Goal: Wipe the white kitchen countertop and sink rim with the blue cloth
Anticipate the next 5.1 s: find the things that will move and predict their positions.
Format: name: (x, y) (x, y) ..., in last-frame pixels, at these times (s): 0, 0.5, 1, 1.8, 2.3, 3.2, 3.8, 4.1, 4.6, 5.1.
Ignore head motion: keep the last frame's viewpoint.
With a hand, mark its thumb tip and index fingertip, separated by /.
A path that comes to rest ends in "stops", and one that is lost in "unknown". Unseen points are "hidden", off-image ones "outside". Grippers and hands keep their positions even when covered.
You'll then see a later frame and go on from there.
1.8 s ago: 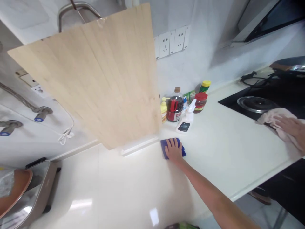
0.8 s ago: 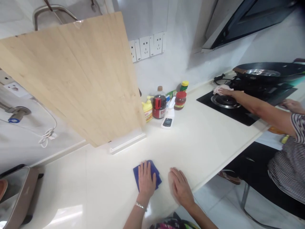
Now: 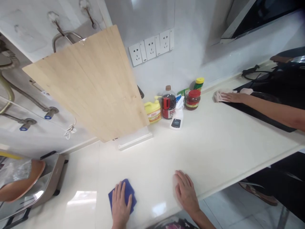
blue cloth: (122, 197) (114, 196) (110, 167) (112, 151) (116, 172) (114, 208) (99, 175) (101, 163) (105, 146) (105, 148)
left hand: (129, 195)/(125, 183) (121, 192)/(116, 181) (116, 162)/(112, 156) (117, 148)/(115, 142) (123, 168)/(120, 160) (122, 212)/(123, 196) (105, 173)/(104, 164) (106, 159)/(105, 153) (110, 144)/(109, 139) (110, 146)/(108, 141)
right hand: (179, 185)/(174, 174) (179, 186)/(174, 175) (179, 186)/(174, 175) (179, 185)/(175, 175) (179, 185)/(174, 174) (180, 186)/(176, 175) (179, 186)/(175, 176) (179, 186)/(176, 176) (182, 188)/(180, 178) unknown

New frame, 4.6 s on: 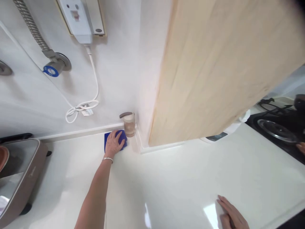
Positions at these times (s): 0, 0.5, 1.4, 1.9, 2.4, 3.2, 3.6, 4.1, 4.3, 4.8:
blue cloth: (115, 141) (114, 143) (161, 212) (176, 218) (177, 174) (176, 157) (153, 166) (106, 178) (98, 180) (101, 180)
left hand: (123, 140)/(122, 132) (123, 142)/(120, 134) (172, 218)/(171, 197) outside/(188, 205) (189, 179)/(186, 163) (186, 159)/(182, 148) (163, 167)/(159, 155) (116, 176)/(113, 163) (109, 177)/(105, 165) (115, 175)/(107, 163)

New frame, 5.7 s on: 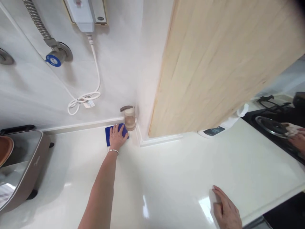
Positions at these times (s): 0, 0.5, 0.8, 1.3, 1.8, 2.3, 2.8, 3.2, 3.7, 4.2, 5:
blue cloth: (117, 134) (116, 145) (120, 173) (126, 187) (125, 189) (128, 158) (134, 179) (131, 174) (133, 177) (133, 176) (132, 175)
left hand: (127, 133)/(123, 125) (126, 144)/(122, 135) (133, 172)/(129, 158) (126, 174)/(127, 166) (126, 178)/(126, 173) (125, 167)/(126, 160) (124, 180)/(126, 174) (131, 185)/(133, 176) (127, 184)/(129, 174) (127, 170)/(126, 161) (130, 169)/(132, 166)

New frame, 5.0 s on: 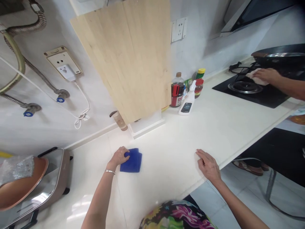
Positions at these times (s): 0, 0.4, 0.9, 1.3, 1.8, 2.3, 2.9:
blue cloth: (131, 160) (131, 160) (130, 160) (132, 161) (125, 166) (117, 145) (114, 139)
left hand: (128, 157)/(130, 154) (129, 156)/(130, 154) (129, 152)/(125, 144) (140, 159)/(137, 150) (133, 166)/(129, 155) (122, 140)/(119, 135) (118, 135)/(115, 132)

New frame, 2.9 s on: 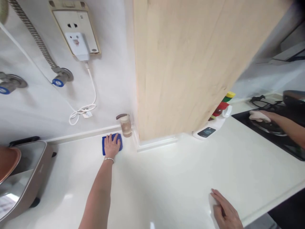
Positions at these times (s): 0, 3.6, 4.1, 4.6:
blue cloth: (112, 144) outside outside outside
left hand: (118, 140)/(116, 134) outside/(38, 220) unknown

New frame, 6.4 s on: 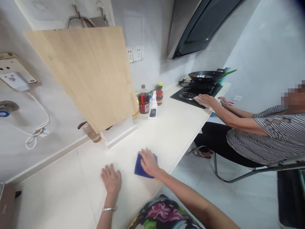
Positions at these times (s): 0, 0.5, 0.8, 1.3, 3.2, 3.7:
blue cloth: (146, 165) (166, 163) (175, 152) (176, 134) (141, 122) (140, 122)
right hand: (143, 160)/(140, 153) (160, 167)/(156, 157) (170, 153)/(166, 146) (170, 133)/(170, 128) (136, 120)/(139, 116) (136, 125)/(136, 120)

